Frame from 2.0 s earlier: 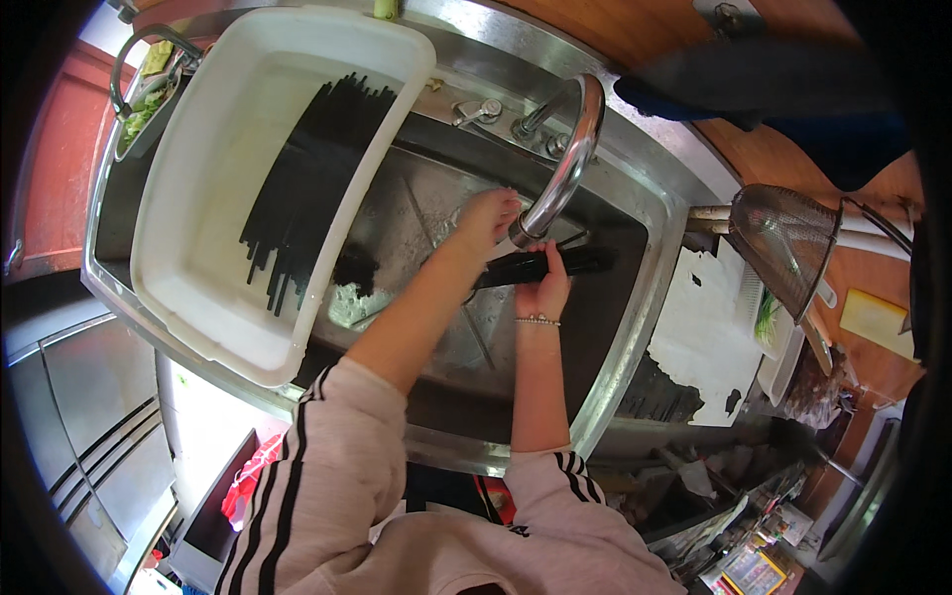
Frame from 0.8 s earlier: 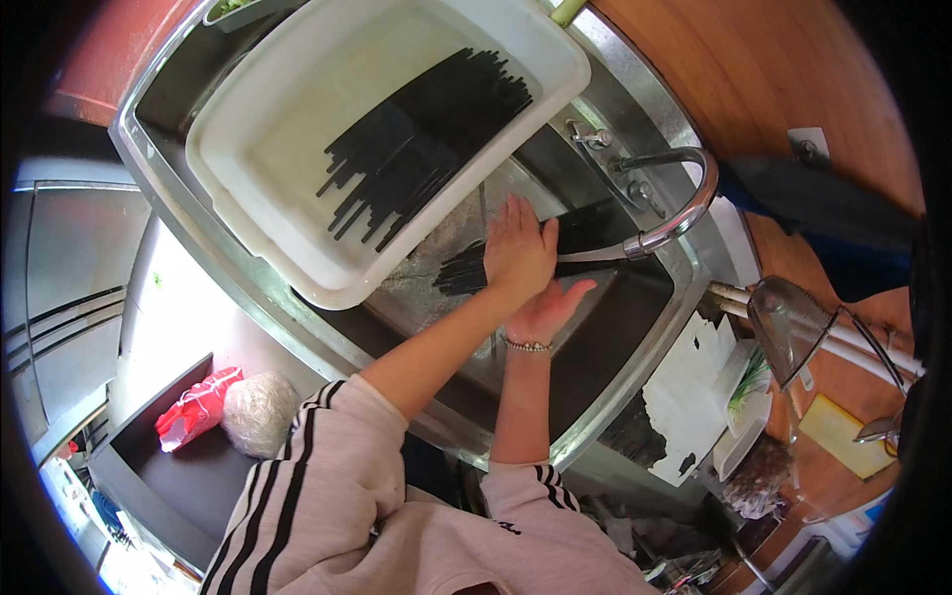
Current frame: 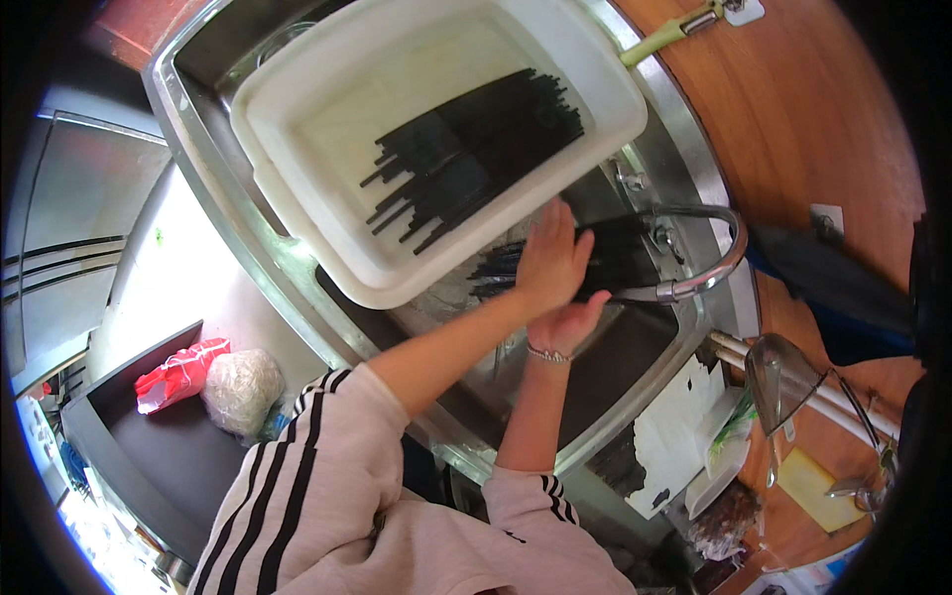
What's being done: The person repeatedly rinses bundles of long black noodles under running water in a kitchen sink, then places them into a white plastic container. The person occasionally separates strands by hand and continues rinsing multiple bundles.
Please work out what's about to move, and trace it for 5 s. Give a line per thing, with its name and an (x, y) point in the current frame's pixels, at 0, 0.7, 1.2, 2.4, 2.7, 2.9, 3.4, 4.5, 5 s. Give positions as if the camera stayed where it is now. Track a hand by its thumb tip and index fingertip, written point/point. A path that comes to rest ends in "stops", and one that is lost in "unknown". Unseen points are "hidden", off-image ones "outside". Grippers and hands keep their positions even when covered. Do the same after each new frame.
bundle of black chopsticks: (568, 259) (569, 276) (567, 301) (625, 360) (616, 450) (586, 432) (527, 318) outside hidden
left hand: (588, 248)/(569, 206) (484, 239)/(505, 242) (627, 283)/(628, 273) (544, 313)/(547, 327) (506, 336)/(555, 318) (526, 394)/(570, 373) (491, 316)/(488, 293) outside outside
right hand: (614, 296)/(582, 237) (599, 260)/(597, 255) (589, 277)/(582, 267) (660, 360)/(664, 352) (634, 441)/(633, 434) (598, 425)/(596, 419) (444, 503)/(448, 496) (403, 520)/(398, 512) (479, 535)/(480, 527)

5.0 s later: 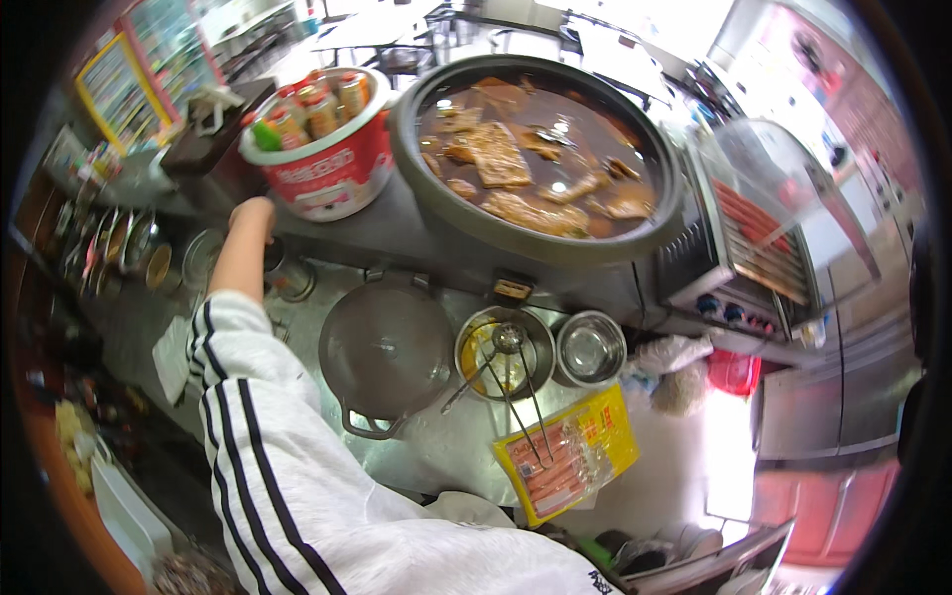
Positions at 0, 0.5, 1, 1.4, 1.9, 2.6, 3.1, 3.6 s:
bundle of black chopsticks: hidden hidden hidden hidden outside outside (710, 594) outside
left hand: (268, 246)/(250, 250) (291, 208)/(283, 199) (673, 536)/(681, 534) outside outside outside outside outside
right hand: (593, 522)/(592, 525) (554, 566)/(551, 565) outside outside (646, 574)/(640, 576) (676, 519)/(670, 522) (685, 500)/(681, 502) (684, 539)/(678, 539)

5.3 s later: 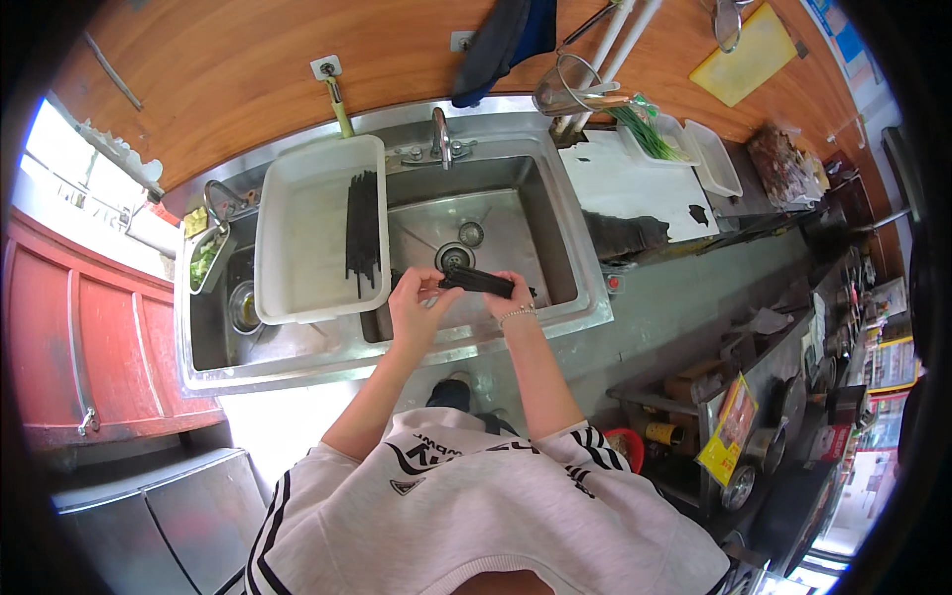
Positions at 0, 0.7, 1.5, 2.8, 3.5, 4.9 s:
bundle of black chopsticks: (485, 283) (487, 287) (487, 296) (506, 300) stops
left hand: (457, 292)/(439, 277) (443, 289)/(440, 284) (437, 299)/(436, 289) (445, 299)/(453, 288) (444, 302)/(446, 302) (453, 310)/(471, 303)
right hand: (506, 272)/(509, 274) (513, 274)/(515, 281) (525, 287)/(511, 289) (542, 292)/(540, 302) stops

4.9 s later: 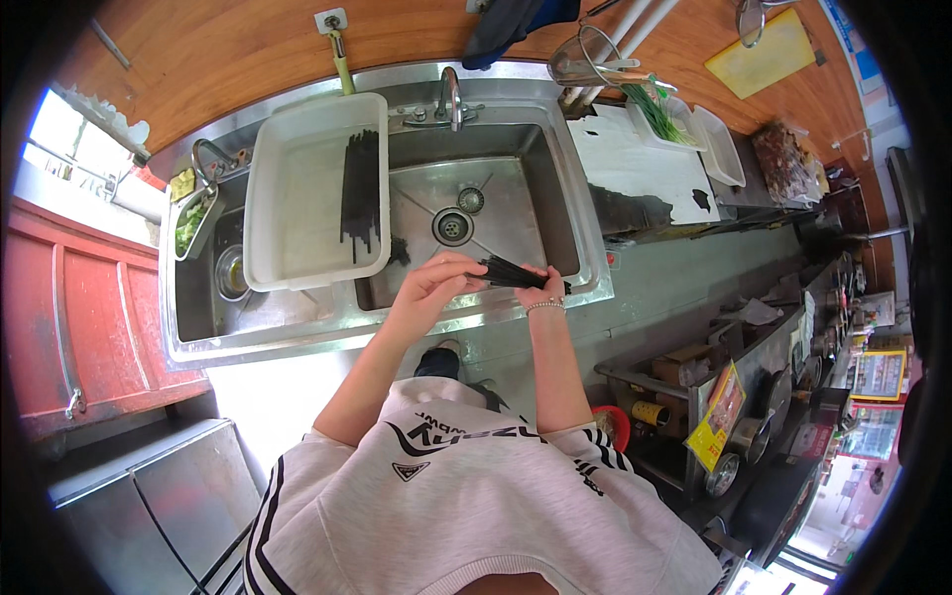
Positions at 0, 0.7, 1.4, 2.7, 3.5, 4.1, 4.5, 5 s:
bundle of black chopsticks: (518, 275) (519, 277) (516, 276) (549, 263) (540, 339) (512, 305) (530, 310) (583, 343)
left hand: (462, 280)/(481, 273) (460, 283)/(478, 277) (455, 275)/(472, 269) (478, 245)/(499, 252) (518, 329)/(519, 319) (475, 291)/(470, 290) (500, 297)/(496, 294) (586, 333)/(576, 311)
right hand: (550, 267)/(547, 277) (551, 267)/(549, 276) (550, 268)/(546, 276) (571, 236)/(572, 243) (549, 330)/(546, 328) (510, 295)/(508, 294) (517, 305)/(515, 303) (615, 354)/(592, 324)

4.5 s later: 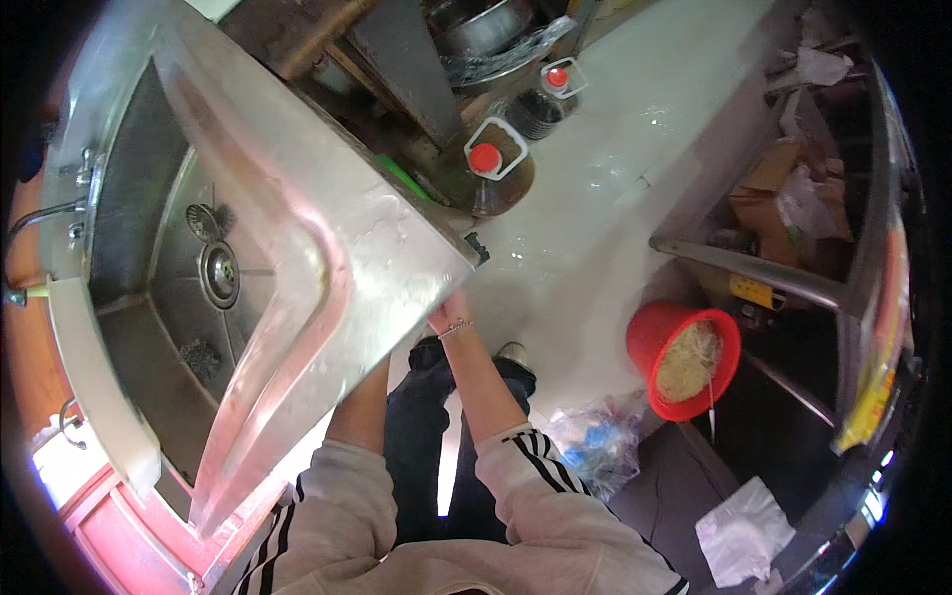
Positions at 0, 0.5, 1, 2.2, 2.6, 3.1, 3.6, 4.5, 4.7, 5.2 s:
bundle of black chopsticks: (467, 253) (461, 440) (67, 364) hidden hidden hidden (28, 306) hidden hidden hidden
left hand: (403, 269)/(401, 264) (466, 397)/(416, 334) (53, 354)/(74, 294) (36, 327)/(53, 303) unknown
right hand: (436, 263)/(431, 262) (566, 481)/(445, 392) (40, 417)/(55, 337) (25, 326)/(30, 314) unknown

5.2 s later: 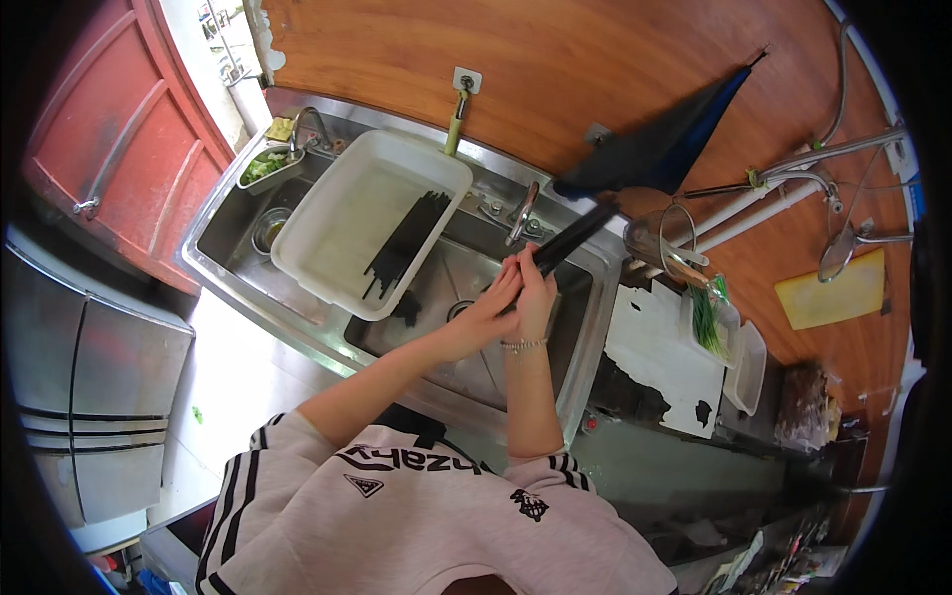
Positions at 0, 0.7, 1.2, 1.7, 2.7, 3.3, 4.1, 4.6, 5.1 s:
bundle of black chopsticks: (553, 253) (527, 268) (546, 260) (528, 296) (529, 324) (495, 313) (506, 304) (515, 302) (487, 282)
left hand: (510, 312)/(514, 273) (492, 264)/(480, 236) (516, 267)/(499, 228) (475, 292)/(484, 276) (501, 321)/(497, 296) (492, 323)/(485, 303) (478, 303)/(475, 291) (511, 307)/(495, 280) (475, 230)/(478, 227)
right hand: (529, 254)/(529, 247) (516, 297)/(485, 260) (532, 295)/(498, 255) (547, 267)/(533, 270) (520, 332)/(500, 309) (497, 314)/(482, 307) (490, 309)/(481, 293) (516, 312)/(497, 286) (488, 261)/(484, 272)

